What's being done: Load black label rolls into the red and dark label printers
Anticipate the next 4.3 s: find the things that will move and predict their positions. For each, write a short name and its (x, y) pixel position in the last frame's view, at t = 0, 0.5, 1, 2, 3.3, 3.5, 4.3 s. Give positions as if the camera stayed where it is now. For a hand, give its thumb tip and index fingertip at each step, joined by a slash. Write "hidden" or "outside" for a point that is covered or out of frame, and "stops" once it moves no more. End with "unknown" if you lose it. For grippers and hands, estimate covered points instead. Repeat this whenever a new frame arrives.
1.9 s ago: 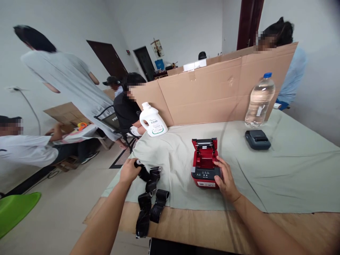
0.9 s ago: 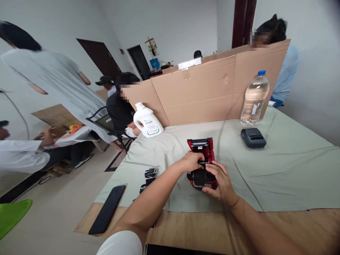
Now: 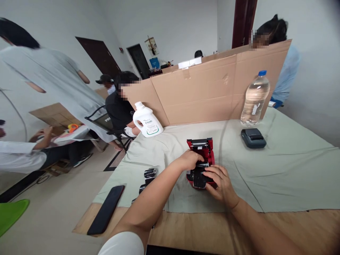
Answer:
red and black label printer: (202, 169) (202, 167) (202, 166) (203, 168) (158, 145) (152, 142) (152, 142)
black label roll: (201, 167) (201, 171) (202, 180) (200, 175) hidden hidden hidden
left hand: (194, 164)/(205, 164) (191, 151)/(199, 151) (197, 168)/(201, 163) (188, 171)/(191, 162) unknown
right hand: (206, 182)/(203, 174) (207, 183)/(204, 174) (208, 182)/(205, 175) (219, 168)/(215, 162) (207, 175)/(206, 168) (206, 176)/(205, 169) (245, 142)/(256, 133)

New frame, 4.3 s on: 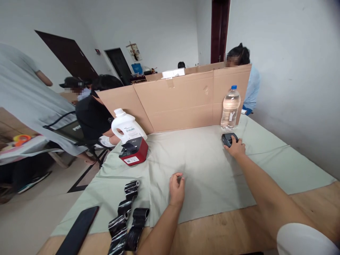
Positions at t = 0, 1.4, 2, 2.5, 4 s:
dark blue-gray label printer: (229, 140) (186, 180) (185, 181) (189, 186) (192, 192)
left hand: (182, 178)/(182, 175) (180, 178)/(180, 164) (180, 175)/(177, 164) (184, 178)/(185, 168) (186, 184)/(187, 180)
right hand: (225, 145)/(233, 137) (192, 177)/(197, 164) (194, 181)/(194, 163) (200, 167)/(201, 172) (200, 172)/(201, 179)

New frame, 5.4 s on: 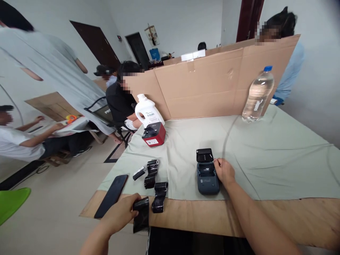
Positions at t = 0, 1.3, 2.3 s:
black label roll: (141, 206) (206, 173) (206, 173)
left hand: (133, 212)/(142, 206) (196, 158)/(195, 155) (199, 163)/(203, 158)
right hand: (216, 159)/(215, 165) (216, 159)/(215, 165) (210, 160)/(208, 161)

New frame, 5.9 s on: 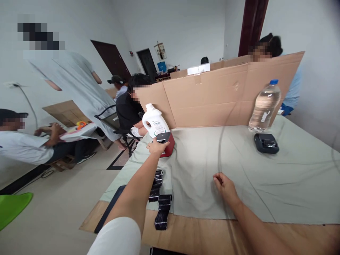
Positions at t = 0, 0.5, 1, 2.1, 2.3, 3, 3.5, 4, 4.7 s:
red and black label printer: (165, 145) (214, 175) (215, 181) (214, 180) (214, 180) (218, 180) (218, 181) (216, 182) (215, 182)
black label roll: hidden hidden hidden hidden hidden (217, 178) (215, 178) (188, 171) (166, 178)
left hand: (169, 142)/(156, 139) (221, 192)/(207, 174) (229, 205)/(209, 182) (202, 186)/(201, 160) (201, 187)/(200, 161) (211, 175)/(216, 169) (214, 177)/(218, 172) (190, 175)/(190, 167) (155, 177)/(161, 170)
right hand: (215, 178)/(213, 179) (228, 174)/(230, 162) (230, 170)/(224, 160) (219, 187)/(218, 191) (221, 187)/(218, 189) (233, 174)/(226, 166) (231, 174)/(225, 167) stops

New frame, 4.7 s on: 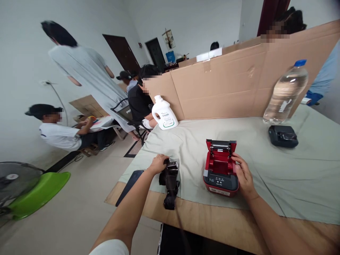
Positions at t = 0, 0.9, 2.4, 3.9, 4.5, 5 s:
red and black label printer: (221, 171) (222, 171) (220, 169) (223, 170) (177, 130) (173, 132)
black label roll: (165, 164) (221, 167) (220, 171) (227, 167) hidden hidden
left hand: (164, 165)/(169, 159) (219, 170)/(227, 165) (203, 155)/(210, 149) (215, 182)/(210, 161) (169, 128)/(173, 130) (163, 131)/(163, 130)
right hand: (237, 165)/(232, 159) (236, 165)/(232, 159) (229, 179)/(227, 179) (242, 162)/(235, 160) (224, 167)/(222, 167) (221, 170)/(220, 169)

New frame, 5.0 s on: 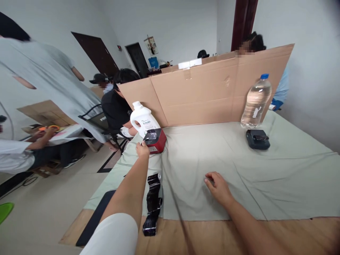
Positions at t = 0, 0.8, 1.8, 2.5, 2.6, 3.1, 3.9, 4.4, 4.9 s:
dark blue-gray label printer: (257, 139) (261, 140) (192, 173) (202, 176) (202, 176) (202, 176) (201, 176) (203, 176) (204, 180)
left hand: (143, 141)/(143, 140) (192, 167)/(195, 167) (192, 170)/(188, 158) (195, 167)/(196, 159) (195, 167)/(196, 159) (194, 166)/(196, 159) (193, 166)/(195, 159) (196, 169)/(196, 161) (198, 171)/(199, 164)
right hand: (206, 179)/(205, 178) (239, 143)/(244, 136) (196, 189)/(197, 172) (207, 172)/(213, 159) (207, 172)/(213, 158) (207, 174)/(213, 158) (211, 175)/(212, 158) (213, 175)/(213, 158) (214, 166)/(213, 163)

